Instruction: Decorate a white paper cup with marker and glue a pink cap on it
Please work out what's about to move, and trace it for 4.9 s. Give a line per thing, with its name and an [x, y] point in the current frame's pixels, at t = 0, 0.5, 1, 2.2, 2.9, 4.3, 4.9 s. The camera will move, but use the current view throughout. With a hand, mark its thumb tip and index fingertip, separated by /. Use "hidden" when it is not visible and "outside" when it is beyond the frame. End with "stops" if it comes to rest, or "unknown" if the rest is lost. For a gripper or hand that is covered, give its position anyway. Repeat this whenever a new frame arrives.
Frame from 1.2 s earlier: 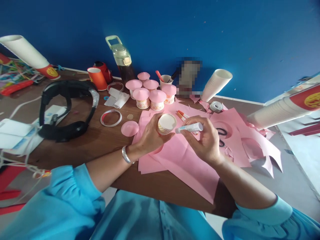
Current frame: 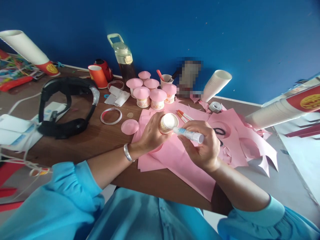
small decorated white paper cup: [169, 123] [169, 124] [170, 124] [173, 128] [175, 138] [174, 134] [176, 137]
white glue tube: [190, 135] [186, 139] [184, 141] [198, 119] [191, 122] [196, 119] [194, 119]
left hand: [169, 128]/[169, 119] [168, 128]/[169, 120] [168, 127]/[170, 121] [177, 139]/[173, 120] [173, 148]/[179, 135] [173, 144]/[177, 130] [170, 145]/[177, 129]
right hand: [178, 136]/[184, 130] [175, 138]/[180, 134] [173, 140]/[177, 135] [188, 121]/[194, 115] [180, 124]/[185, 121] [186, 120]/[191, 118] [184, 118]/[191, 119]

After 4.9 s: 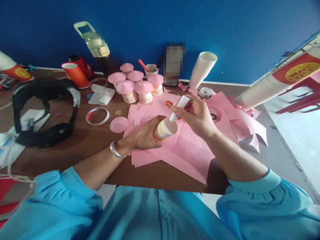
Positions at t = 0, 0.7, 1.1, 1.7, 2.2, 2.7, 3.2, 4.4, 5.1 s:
small decorated white paper cup: [166, 128] [165, 126] [165, 126] [164, 125] [163, 124] [162, 123] [163, 124] [159, 120] [157, 120]
left hand: [162, 137]/[167, 120] [162, 134]/[166, 118] [163, 135]/[167, 119] [168, 137]/[165, 118] [167, 135]/[165, 116] [166, 132]/[162, 113] [166, 133]/[163, 113] [166, 130]/[160, 114] [166, 128]/[159, 114]
right hand: [168, 107]/[177, 108] [169, 108]/[178, 107] [171, 107]/[178, 106] [170, 108]/[177, 107] [170, 109]/[177, 108] [170, 109]/[177, 108] [169, 110]/[176, 107] [170, 109]/[178, 107] [171, 112]/[177, 109]

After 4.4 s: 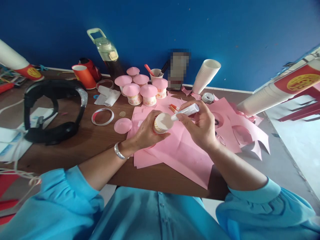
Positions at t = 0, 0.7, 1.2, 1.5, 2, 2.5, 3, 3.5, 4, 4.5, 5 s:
small decorated white paper cup: [163, 123] [161, 123] [164, 125] [166, 127] [168, 133] [171, 128] [166, 138] stops
white glue tube: [186, 111] [186, 114] [189, 109] [185, 117] [177, 121] [185, 107] [174, 117] [168, 129] [170, 129] [170, 134] [192, 113]
left hand: [169, 133]/[164, 117] [170, 131]/[163, 117] [172, 136]/[166, 116] [167, 135]/[168, 123] [167, 139]/[171, 126] [171, 138]/[171, 119] [171, 134]/[168, 105] [171, 130]/[171, 124] [171, 131]/[172, 121] [173, 135]/[172, 127] [147, 128]/[143, 114]
right hand: [175, 114]/[182, 112] [176, 117]/[181, 113] [181, 110]/[186, 107] [176, 119]/[180, 116] [170, 124]/[171, 121] [185, 105]/[184, 103] [184, 113]/[176, 123] [174, 136]/[170, 127] [176, 136]/[180, 127] [178, 138]/[178, 131] [195, 118]/[197, 115]

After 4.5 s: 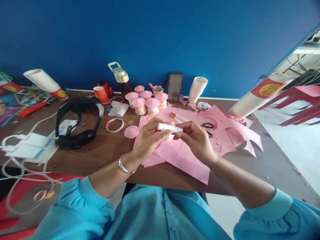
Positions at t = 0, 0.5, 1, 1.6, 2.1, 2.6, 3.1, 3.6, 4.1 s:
white glue tube: [170, 128] [187, 116] [185, 129] [183, 124] stops
pink paper cone cap: [131, 131] [131, 131] [133, 131] [132, 131] [128, 136] [127, 138] [127, 142] [138, 139] [163, 133]
left hand: [172, 130]/[172, 126] [152, 130]/[149, 119] [134, 137]/[134, 124] [134, 136]/[134, 123] [130, 137]/[131, 130] [126, 147]/[134, 130] [126, 147]/[126, 140] [143, 145]/[140, 133] [158, 130]/[157, 122]
right hand: [176, 132]/[176, 129] [191, 120]/[192, 119] [188, 131]/[188, 128] [183, 132]/[179, 127] [183, 133]/[179, 128] [182, 134]/[179, 131] [181, 136]/[177, 133] [168, 145]/[168, 140] [170, 137]/[169, 142]

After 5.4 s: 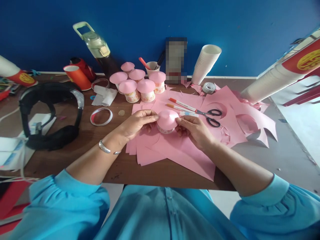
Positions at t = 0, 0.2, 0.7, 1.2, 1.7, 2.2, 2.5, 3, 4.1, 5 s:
pink paper cone cap: [167, 119] [167, 119] [168, 120] [167, 120] [169, 121] [172, 126] [173, 127] stops
left hand: [163, 118]/[156, 121] [163, 118]/[157, 120] [163, 115]/[155, 121] [154, 122]/[152, 113] [170, 132]/[165, 118] [172, 136]/[169, 122] [171, 136]/[169, 122] [172, 136]/[169, 124] [168, 118]/[161, 127] [169, 123]/[160, 128]
right hand: [174, 117]/[177, 127] [175, 117]/[178, 127] [181, 112]/[179, 126] [180, 127]/[173, 114] [174, 132]/[174, 110] [169, 137]/[166, 116] [168, 135]/[165, 117] [166, 133]/[164, 118] [180, 135]/[173, 123] [168, 140]/[169, 126]

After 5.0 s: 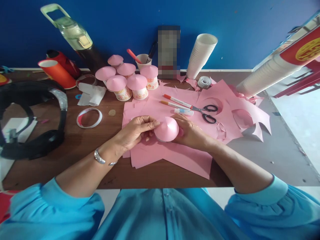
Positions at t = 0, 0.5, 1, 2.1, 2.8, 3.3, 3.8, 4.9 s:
left hand: [163, 123]/[154, 128] [163, 124]/[154, 128] [160, 120]/[153, 122] [178, 133]/[186, 122] [177, 142]/[184, 114] [176, 141]/[185, 109] [175, 140]/[186, 113] [175, 141]/[180, 114]
right hand: [163, 140]/[164, 125] [163, 139]/[164, 127] [164, 140]/[164, 127] [164, 136]/[159, 112] [176, 116]/[173, 116] [173, 126]/[166, 113] [171, 125]/[166, 119] [170, 133]/[167, 108]

